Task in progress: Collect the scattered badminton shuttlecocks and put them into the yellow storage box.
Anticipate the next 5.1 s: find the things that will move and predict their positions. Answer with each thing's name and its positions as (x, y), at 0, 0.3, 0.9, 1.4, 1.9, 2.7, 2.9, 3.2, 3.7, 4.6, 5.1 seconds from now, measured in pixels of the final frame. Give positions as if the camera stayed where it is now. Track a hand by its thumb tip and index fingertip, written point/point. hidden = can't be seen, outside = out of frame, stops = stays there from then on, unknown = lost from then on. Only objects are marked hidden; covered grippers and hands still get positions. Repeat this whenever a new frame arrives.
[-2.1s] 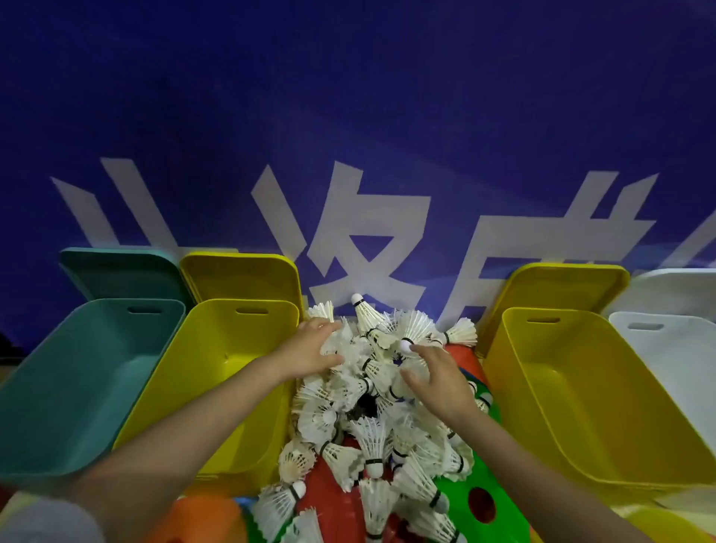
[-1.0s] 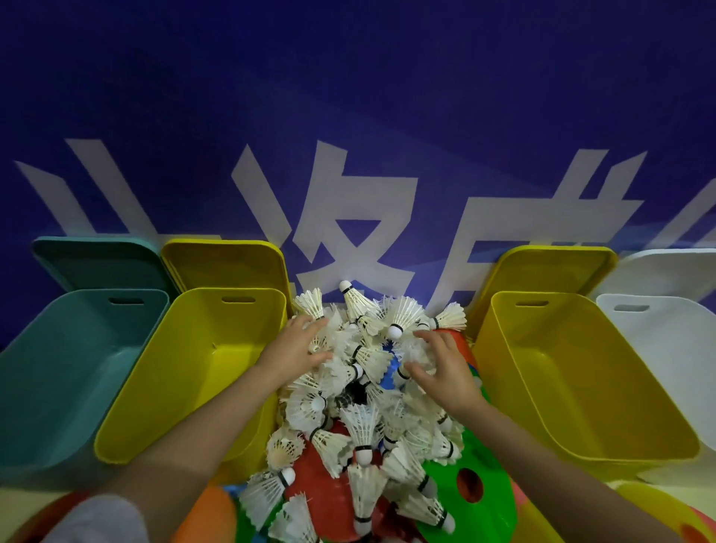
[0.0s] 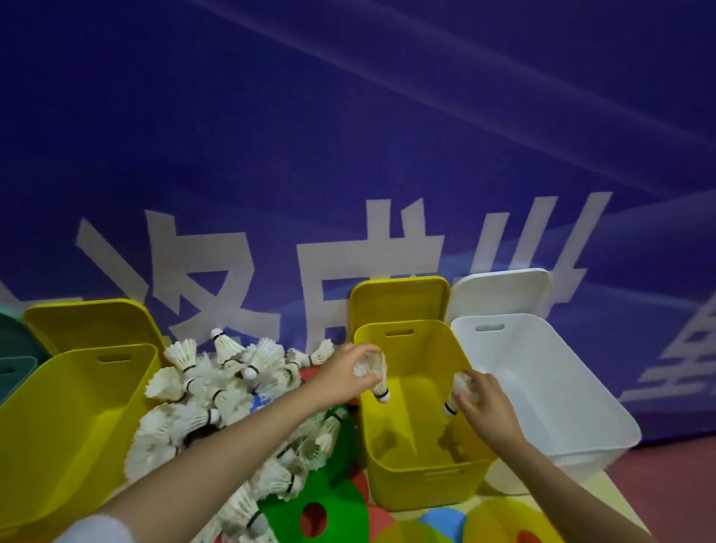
white feather shuttlecock: (375, 373) (409, 401) (400, 446) (393, 439) stops
white feather shuttlecock: (460, 391) (467, 398) (462, 403) (420, 414) (416, 442) stops
white feather shuttlecock: hidden hidden hidden hidden hidden (289, 429) (275, 429) (233, 427) (220, 430) (367, 415) (400, 390)
white feather shuttlecock: hidden hidden hidden hidden hidden hidden (309, 422) (276, 427) (276, 416) (452, 392) (456, 398)
left hand: (380, 375)/(381, 349) (418, 402)/(414, 380) (417, 417)/(416, 397) (364, 384)/(356, 357) (359, 383)/(352, 359) (290, 434)/(278, 403) (270, 433)/(270, 398) (229, 425)/(229, 392) (205, 415)/(209, 394) (366, 398)/(368, 376) (410, 373)/(410, 361)
right hand: (456, 391)/(462, 371) (460, 400)/(468, 379) (455, 407)/(460, 386) (415, 412)/(417, 396) (403, 417)/(407, 399) (312, 415)/(310, 388) (304, 430)/(303, 399) (296, 454)/(268, 416) (289, 432)/(282, 415) (446, 402)/(447, 386) (452, 399)/(451, 391)

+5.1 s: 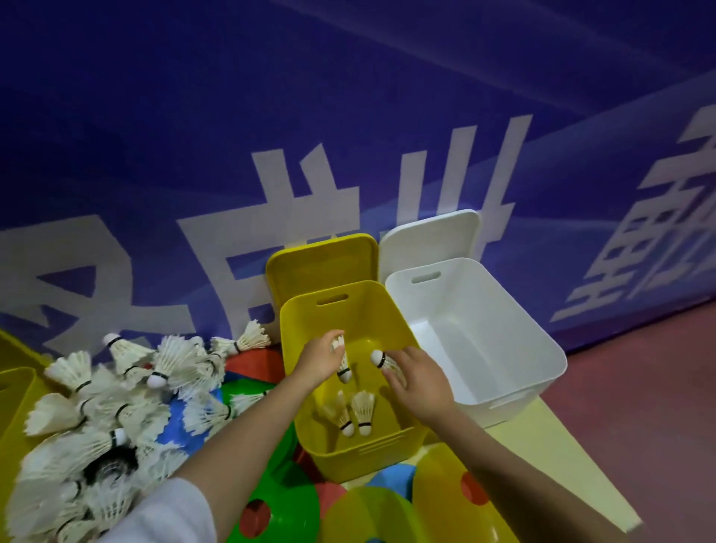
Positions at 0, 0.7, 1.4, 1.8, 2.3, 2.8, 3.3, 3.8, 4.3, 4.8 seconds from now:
white feather shuttlecock: (340, 358) (330, 376) (330, 368) stops
white feather shuttlecock: (388, 364) (384, 370) (372, 350) (352, 366) (359, 375) stops
white feather shuttlecock: (95, 443) (95, 443) (95, 443) (95, 443) (95, 443) (92, 442) (89, 441) (112, 401) (295, 390) (348, 420)
white feather shuttlecock: (205, 413) (205, 413) (205, 413) (205, 413) (205, 413) (205, 413) (188, 418) (222, 378) (386, 361) (397, 359)
left hand: (343, 342)/(343, 329) (333, 347)/(337, 330) (286, 356)/(278, 335) (282, 356)/(276, 336) (252, 369)/(248, 350) (113, 425)/(106, 397) (91, 453)/(90, 418) (118, 410)/(108, 390) (300, 391)/(296, 370) (352, 426)/(346, 396)
right hand: (383, 366)/(385, 355) (380, 375)/(383, 363) (364, 350)/(372, 349) (350, 369)/(353, 367) (329, 345)/(332, 333) (203, 418)/(202, 375) (191, 436)/(184, 394) (210, 397)/(220, 349) (386, 375)/(385, 335) (395, 374)/(396, 342)

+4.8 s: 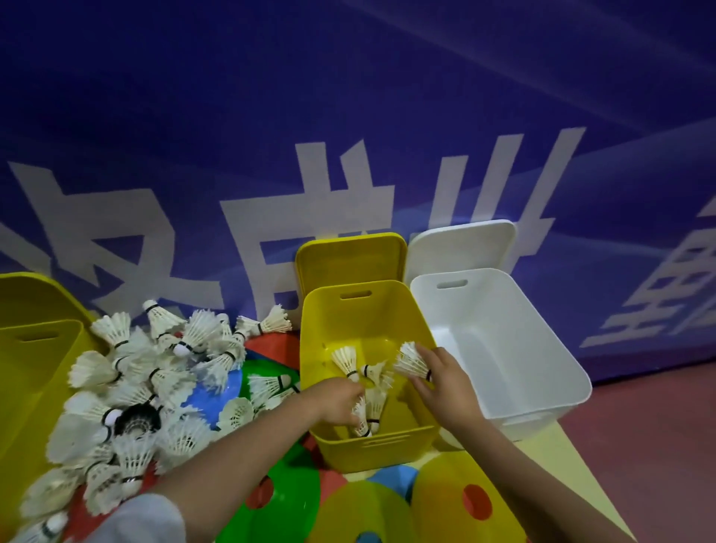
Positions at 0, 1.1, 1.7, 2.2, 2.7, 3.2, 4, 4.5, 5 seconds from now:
white feather shuttlecock: (358, 414) (333, 431) stops
white feather shuttlecock: (413, 362) (386, 387) (380, 403) (385, 404) stops
white feather shuttlecock: hidden hidden hidden hidden (132, 445) (124, 446) (164, 400) (334, 374) (369, 420)
white feather shuttlecock: hidden (236, 418) (236, 418) (236, 418) (236, 418) (199, 433) (278, 365) (416, 362) (407, 375)
left hand: (361, 421)/(358, 391) (305, 351)/(301, 326) (303, 351)/(299, 328) (223, 360)/(236, 343) (147, 440)/(131, 409) (136, 442)/(134, 406) (178, 413)/(163, 374) (341, 386)/(331, 344) (383, 418)/(359, 415)
right hand: (409, 376)/(415, 345) (389, 391)/(392, 381) (377, 394)/(379, 384) (283, 367)/(278, 353) (189, 434)/(199, 398) (160, 451)/(196, 397) (249, 379)/(269, 347) (400, 377)/(414, 341) (401, 386)/(409, 351)

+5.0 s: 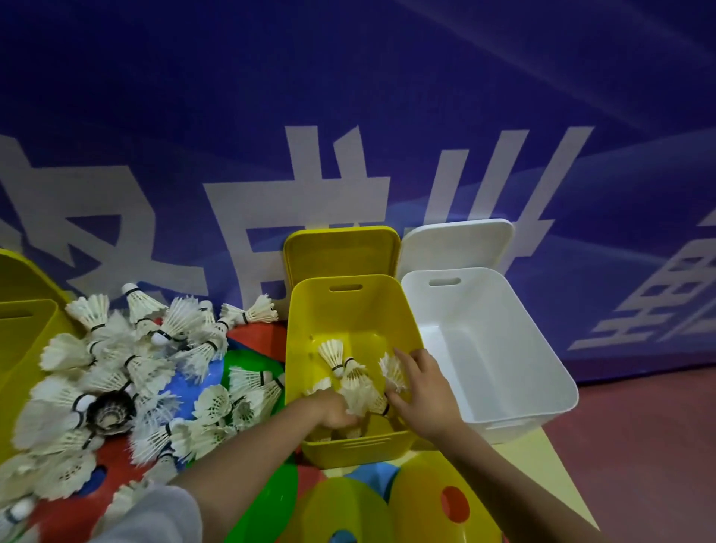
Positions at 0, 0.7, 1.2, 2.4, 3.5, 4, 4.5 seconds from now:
white feather shuttlecock: (351, 416) (374, 424) hidden hidden hidden hidden hidden
white feather shuttlecock: (393, 374) (374, 356) (364, 373) (362, 375) (362, 375) (362, 375) hidden
white feather shuttlecock: hidden hidden hidden (90, 392) (103, 377) (104, 379) (234, 355)
white feather shuttlecock: hidden hidden hidden (195, 408) (183, 424) (192, 408) (347, 342)
left hand: (365, 416)/(341, 411) (295, 335)/(290, 311) (287, 334)/(285, 312) (108, 391)/(117, 372) (122, 388)/(130, 342) (123, 390)/(125, 346) (249, 362)/(245, 321)
right hand: (385, 386)/(396, 349) (370, 363)/(376, 326) (359, 380)/(374, 357) (194, 386)/(206, 362) (154, 436)/(198, 411) (174, 413)/(183, 399) (335, 352)/(349, 340)

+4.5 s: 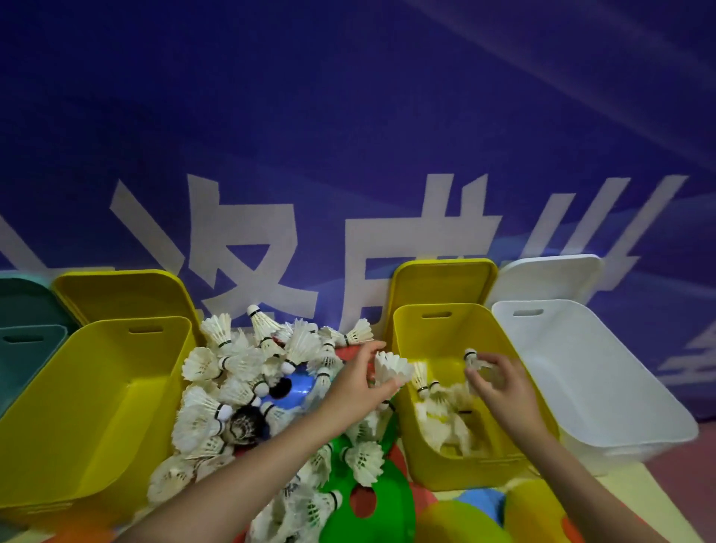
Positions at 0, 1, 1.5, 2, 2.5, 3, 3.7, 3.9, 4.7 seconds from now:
white feather shuttlecock: (390, 369) (445, 404) (451, 415) (451, 415) (451, 415) (451, 415) (451, 415) (451, 415) hidden
white feather shuttlecock: (477, 363) (505, 398) (477, 358) (450, 371) (460, 381) stops
white feather shuttlecock: (301, 345) (301, 345) (301, 345) (301, 345) (301, 345) (301, 345) (301, 353) (296, 341) (383, 372)
white feather shuttlecock: hidden (321, 393) (321, 393) (321, 393) (321, 393) (321, 393) (323, 395) (331, 393) (470, 366)
left hand: (402, 376)/(388, 340) (443, 422)/(440, 403) (410, 351)/(400, 328) (395, 353)/(388, 333) (388, 350)/(380, 333) (284, 365)/(283, 340) (309, 361)/(306, 331) (302, 351)/(297, 319) (388, 377)/(380, 338)
right hand: (466, 371)/(474, 361) (496, 397)/(496, 386) (467, 354)/(470, 357) (446, 364)/(452, 365) (450, 361)/(458, 339) (335, 376)/(338, 364) (315, 402)/(328, 383) (322, 391)/(337, 375) (467, 376)/(470, 360)

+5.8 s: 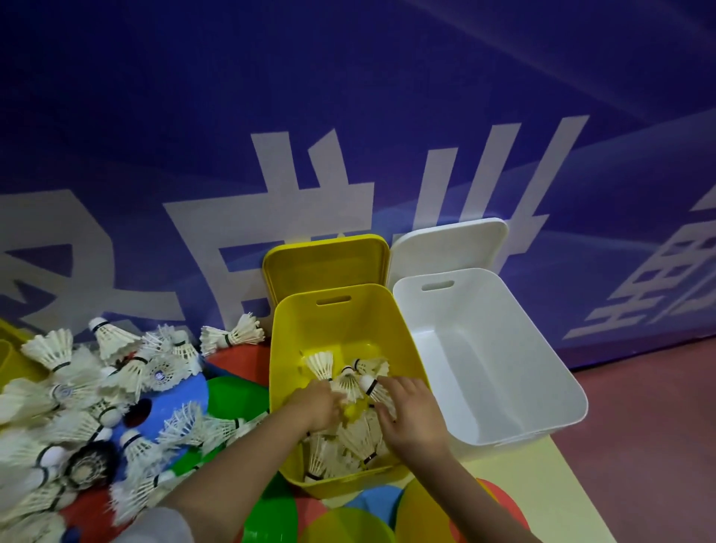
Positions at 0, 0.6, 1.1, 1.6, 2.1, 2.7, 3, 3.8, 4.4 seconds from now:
white feather shuttlecock: (336, 410) (317, 421) (317, 421) (317, 421) hidden hidden hidden hidden hidden
white feather shuttlecock: (377, 391) (350, 336) (342, 358) (322, 365) hidden hidden hidden hidden hidden
white feather shuttlecock: hidden hidden hidden hidden outside outside outside (166, 444) (334, 382)
white feather shuttlecock: outside outside outside outside outside outside (128, 530) (351, 384) (385, 396)
left hand: (340, 406)/(344, 390) (276, 358)/(270, 324) (268, 357)/(266, 334) (251, 364)/(242, 343) (72, 501)/(92, 464) outside/(118, 520) outside/(103, 503) (170, 445)/(176, 404) (336, 383)/(329, 359)
right hand: (377, 405)/(377, 386) (347, 342)/(355, 334) (342, 356)/(349, 355) (320, 353)/(331, 327) (134, 481)/(142, 438) outside/(141, 513) outside/(105, 509) (329, 406)/(347, 371) (376, 410)/(387, 372)

